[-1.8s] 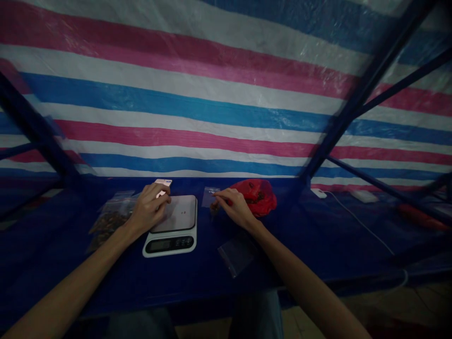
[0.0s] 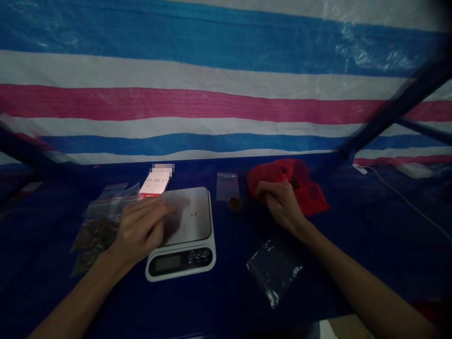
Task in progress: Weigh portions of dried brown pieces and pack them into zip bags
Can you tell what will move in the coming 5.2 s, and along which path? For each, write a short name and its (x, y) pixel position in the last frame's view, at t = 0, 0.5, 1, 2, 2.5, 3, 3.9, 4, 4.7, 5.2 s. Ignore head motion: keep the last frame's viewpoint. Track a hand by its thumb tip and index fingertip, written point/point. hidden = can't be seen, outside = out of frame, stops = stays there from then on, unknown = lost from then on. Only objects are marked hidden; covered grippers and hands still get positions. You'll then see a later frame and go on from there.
clear zip bag: (274, 270) (274, 270) (274, 270) (274, 270) (274, 270) (274, 270) (274, 270) (274, 270) (270, 269) (240, 268)
left hand: (160, 213)/(177, 214) (159, 216)/(178, 214) (174, 216)/(185, 215) (178, 218)/(193, 216) (180, 219)/(192, 218) (161, 215)/(162, 234) (144, 214)/(137, 228) (144, 211)/(137, 226) outside (243, 337)/(250, 293)
right hand: (268, 198)/(262, 204) (272, 196)/(265, 198) (256, 191)/(248, 195) (255, 189)/(257, 184) (266, 193)/(272, 205) (278, 197)/(292, 197) (275, 182)/(267, 191) (278, 175)/(272, 196) (274, 284)/(267, 272) (264, 270)/(253, 275)

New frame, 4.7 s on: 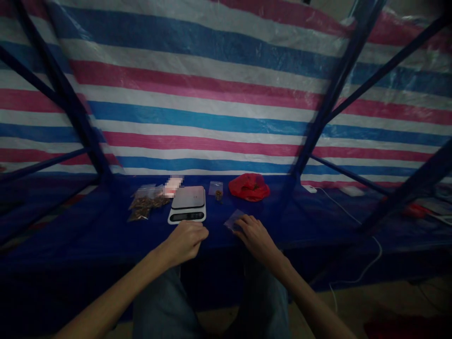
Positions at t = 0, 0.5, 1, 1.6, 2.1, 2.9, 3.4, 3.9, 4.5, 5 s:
clear zip bag: (235, 222) (215, 200) (213, 185) (175, 179) (172, 178) (175, 180) (177, 181) (178, 180) (176, 179) (180, 183)
small clear plastic cup: (218, 196) (218, 196) (218, 196) (220, 191) (192, 188) (220, 201) (218, 201) (220, 202) (190, 189) (186, 183)
left hand: (197, 236)/(199, 245) (214, 215)/(216, 195) (209, 185)/(208, 188) (175, 180)/(175, 178) (172, 180)/(173, 179) (176, 181)/(177, 180) (177, 182)/(177, 181) (177, 182)/(178, 181) (175, 180)/(176, 180) (179, 182)/(180, 181)
right hand: (237, 228)/(234, 226) (224, 198)/(221, 204) (222, 185)/(219, 183) (218, 193)/(217, 180) (192, 190)/(190, 174) (222, 205)/(220, 189) (208, 221)/(202, 224) (220, 206)/(218, 194) (187, 194)/(184, 178) (188, 182)/(182, 178)

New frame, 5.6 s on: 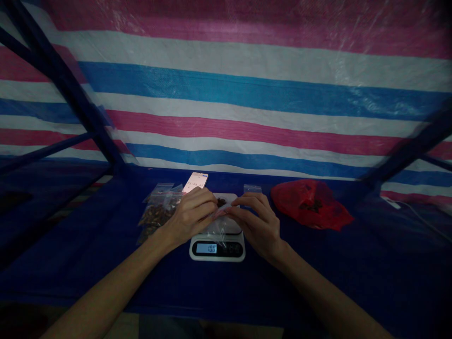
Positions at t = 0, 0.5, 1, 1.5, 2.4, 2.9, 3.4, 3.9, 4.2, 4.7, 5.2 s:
clear zip bag: (220, 224) (222, 224) (224, 223) (219, 215) (211, 207) (204, 195) (211, 205) (213, 217) (215, 218) (211, 212) (220, 203)
small clear plastic cup: (221, 204) (221, 204) (221, 204) (221, 204) (221, 204) (227, 202) (223, 201) (214, 205) (216, 205) (214, 202) (228, 195)
left hand: (220, 212)/(216, 215) (222, 217)/(230, 215) (225, 218)/(222, 220) (215, 212)/(229, 198) (210, 201)/(217, 193) (206, 193)/(213, 190) (214, 203)/(217, 198) (217, 210)/(218, 202) (216, 209)/(220, 201) (216, 208)/(218, 203) (232, 201)/(233, 193)
right hand: (231, 214)/(225, 209) (235, 210)/(229, 207) (235, 212)/(229, 215) (226, 228)/(210, 224) (235, 212)/(226, 201) (221, 206)/(222, 194) (217, 209)/(225, 197) (219, 210)/(205, 192) (225, 209)/(210, 192) (227, 208)/(211, 197) (239, 193)/(225, 182)

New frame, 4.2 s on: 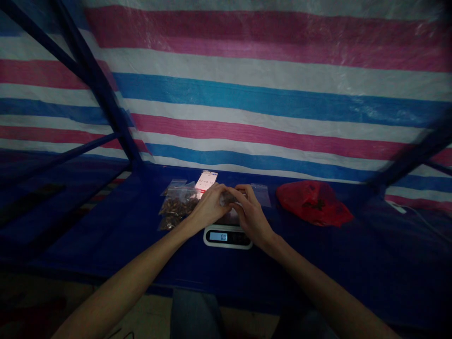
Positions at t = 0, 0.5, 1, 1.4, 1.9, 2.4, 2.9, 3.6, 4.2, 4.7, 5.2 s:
clear zip bag: (226, 211) (224, 205) (232, 197) (261, 203) (267, 205) (273, 212) (274, 209) (276, 223) (280, 231) (280, 234) (233, 188)
small clear plastic cup: (229, 199) (227, 196) (240, 188) (289, 203) hidden hidden hidden hidden hidden hidden (286, 216)
left hand: (227, 203)/(231, 197) (227, 202)/(230, 197) (243, 196)/(243, 189) (273, 192)/(270, 184) (276, 193)/(266, 196) (271, 199)/(265, 200) (269, 196)/(265, 198) (279, 208)/(273, 209) (276, 212)/(270, 211) (278, 216)/(271, 212) (231, 173)/(230, 176)
right hand: (236, 203)/(223, 187) (238, 202)/(226, 191) (250, 188)/(239, 177) (302, 197)/(287, 194) (284, 205)/(277, 199) (279, 198)/(275, 207) (282, 199)/(279, 205) (281, 210)/(275, 211) (282, 218)/(279, 219) (283, 218)/(279, 222) (326, 210)/(309, 206)

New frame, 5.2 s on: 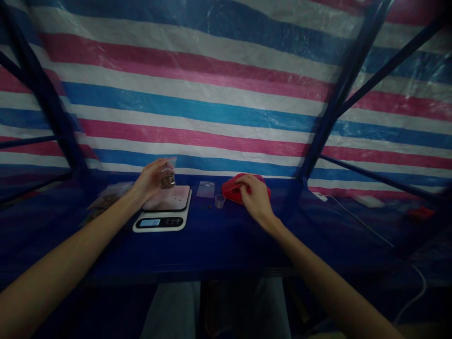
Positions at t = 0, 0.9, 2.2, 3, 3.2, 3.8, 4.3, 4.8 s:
clear zip bag: (167, 174) (162, 177) (107, 192) stops
left hand: (165, 160)/(167, 165) (167, 164)/(159, 154) (167, 177)/(176, 175) (159, 179)/(166, 179) (161, 181)/(168, 182) stops
right hand: (243, 185)/(232, 185) (239, 189)/(234, 188) (222, 192)/(219, 191) (222, 195)/(216, 196) (221, 194)/(216, 193) (219, 196)/(216, 195) (228, 191)/(217, 189) (222, 192)/(217, 193)

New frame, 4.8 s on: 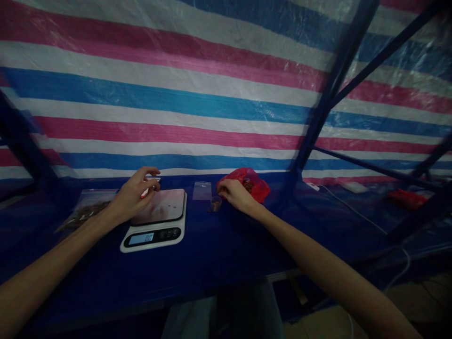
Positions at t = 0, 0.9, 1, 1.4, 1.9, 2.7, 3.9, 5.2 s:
left hand: (154, 188)/(158, 191) (138, 181)/(141, 184) (139, 181)/(143, 184) (133, 182)/(137, 182) (141, 187)/(150, 188) (129, 180)/(137, 182) (126, 181)/(130, 183) (137, 185)/(140, 189)
right hand: (220, 193)/(216, 194) (244, 193)/(239, 187) (245, 194)/(240, 189) (244, 191)/(236, 192) (240, 193)/(235, 194) (215, 190)/(216, 187) (214, 194)/(211, 191) (222, 192)/(216, 193)

